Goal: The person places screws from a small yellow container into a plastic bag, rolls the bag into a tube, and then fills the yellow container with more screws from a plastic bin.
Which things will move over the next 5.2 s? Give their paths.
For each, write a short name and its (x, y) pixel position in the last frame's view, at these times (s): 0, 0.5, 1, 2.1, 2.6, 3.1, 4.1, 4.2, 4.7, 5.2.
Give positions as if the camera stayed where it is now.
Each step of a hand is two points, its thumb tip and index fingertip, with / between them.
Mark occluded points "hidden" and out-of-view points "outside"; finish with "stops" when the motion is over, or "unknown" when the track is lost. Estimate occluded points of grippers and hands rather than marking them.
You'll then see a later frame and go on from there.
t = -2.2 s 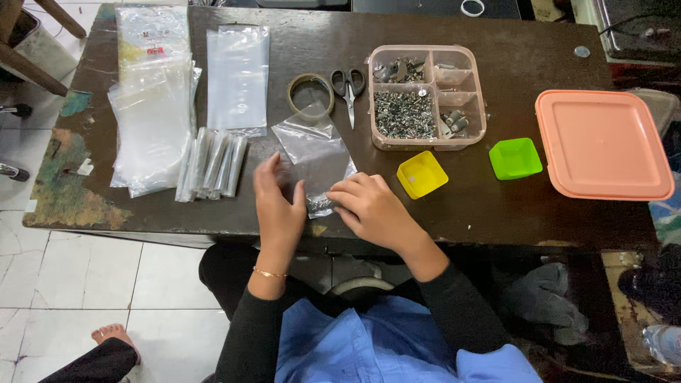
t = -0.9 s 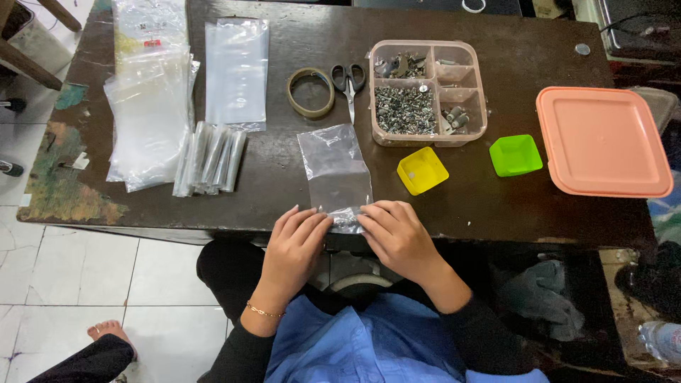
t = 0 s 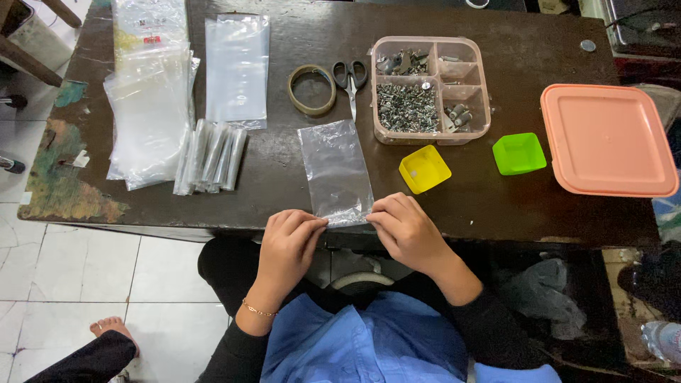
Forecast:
left hand: (322, 227)/(324, 223) (327, 232)/(336, 222) (333, 232)/(339, 222) (318, 226)/(324, 219) (315, 224)/(324, 223) (315, 224)/(331, 220) (320, 230)/(328, 223) (321, 229)/(328, 222) (319, 225)/(325, 222) (319, 222)/(317, 221)
right hand: (373, 220)/(374, 223) (365, 228)/(362, 220) (365, 225)/(361, 219) (370, 217)/(370, 221) (372, 213)/(366, 220) (374, 212)/(367, 219) (366, 223)/(368, 218) (365, 224)/(367, 219) (366, 224)/(362, 223) (365, 212)/(367, 215)

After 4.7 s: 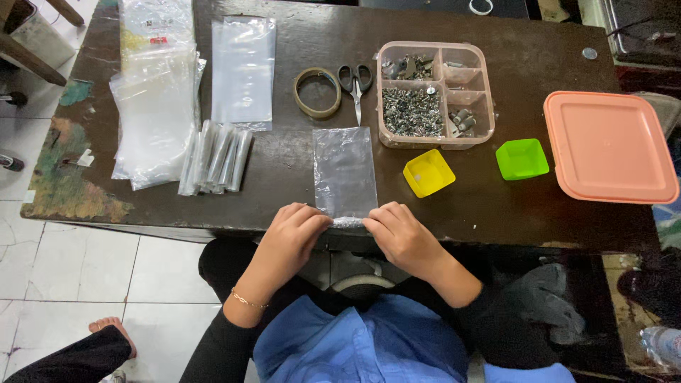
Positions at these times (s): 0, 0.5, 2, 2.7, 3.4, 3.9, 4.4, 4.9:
clear plastic bag with screws: (345, 178) (344, 176) (344, 176) (347, 193) stops
left hand: (324, 227)/(329, 224) (323, 224)/(321, 223) (327, 223)/(335, 217) (329, 246)/(333, 242) (320, 230)/(326, 229) (330, 234)/(334, 223) (332, 236)/(337, 230) (327, 234)/(333, 230)
right hand: (371, 226)/(367, 225) (369, 215)/(371, 217) (364, 223)/(357, 215) (373, 240)/(365, 237) (372, 222)/(369, 224) (373, 222)/(365, 217) (362, 234)/(360, 224) (375, 226)/(372, 218)

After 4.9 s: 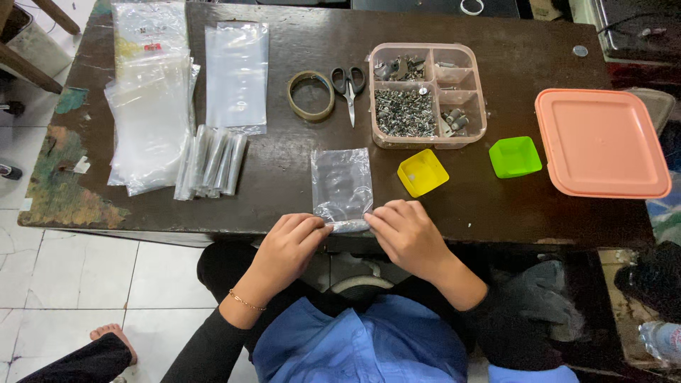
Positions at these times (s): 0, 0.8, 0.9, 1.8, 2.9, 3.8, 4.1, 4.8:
left hand: (322, 235)/(327, 232) (344, 241)/(352, 225) (349, 238)/(357, 225) (346, 236)/(361, 232) (315, 237)/(326, 228) stops
right hand: (369, 226)/(367, 219) (376, 204)/(380, 197) (368, 207)/(375, 200) (371, 195)/(374, 185) (368, 229)/(364, 225) (377, 230)/(372, 222) (380, 212)/(380, 207) (375, 215)/(374, 204)

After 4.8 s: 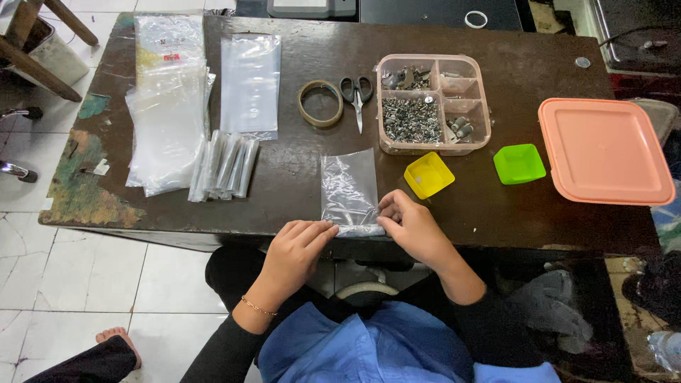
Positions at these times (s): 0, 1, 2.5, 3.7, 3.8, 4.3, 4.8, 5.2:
left hand: (325, 239)/(335, 231) (334, 242)/(343, 231) (329, 225)/(331, 224) (334, 232)/(347, 220) (337, 233)/(348, 219) (333, 226)/(350, 202) (338, 225)/(350, 202) (342, 235)/(349, 223)
right hand: (382, 219)/(382, 208) (367, 237)/(357, 232) (376, 226)/(368, 221) (384, 231)/(376, 219) (371, 236)/(360, 226) (357, 232)/(342, 224) (366, 229)/(351, 221) (376, 230)/(366, 225)

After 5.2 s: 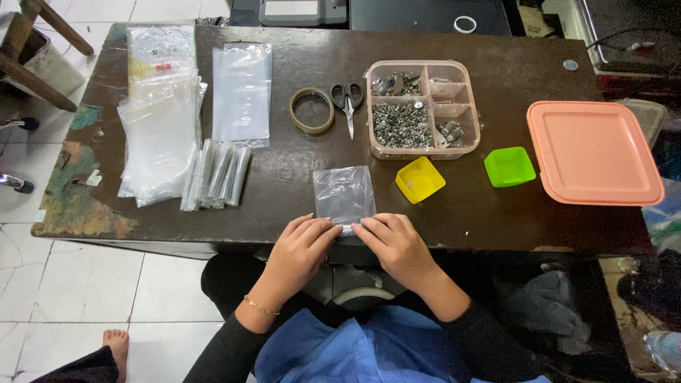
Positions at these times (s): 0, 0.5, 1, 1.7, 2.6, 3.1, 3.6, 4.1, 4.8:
right hand: (367, 235)/(357, 230) (379, 232)/(369, 227) (366, 238)/(358, 234) (362, 244)/(361, 241) (365, 236)/(360, 230) (364, 246)/(361, 235) (369, 236)/(365, 235) (373, 234)/(369, 226) (382, 229)/(382, 220)

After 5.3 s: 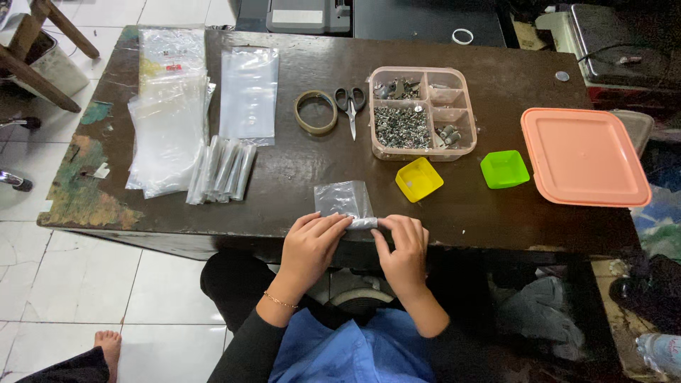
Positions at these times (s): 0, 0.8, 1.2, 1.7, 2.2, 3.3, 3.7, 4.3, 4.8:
left hand: (343, 232)/(351, 222) (339, 231)/(348, 219) (340, 231)/(349, 219) (340, 229)/(348, 218) (340, 229)/(348, 218) (334, 228)/(339, 220) (331, 228)/(337, 221) stops
right hand: (374, 231)/(378, 221) (353, 233)/(347, 222) (357, 227)/(352, 223) (359, 226)/(352, 222) stops

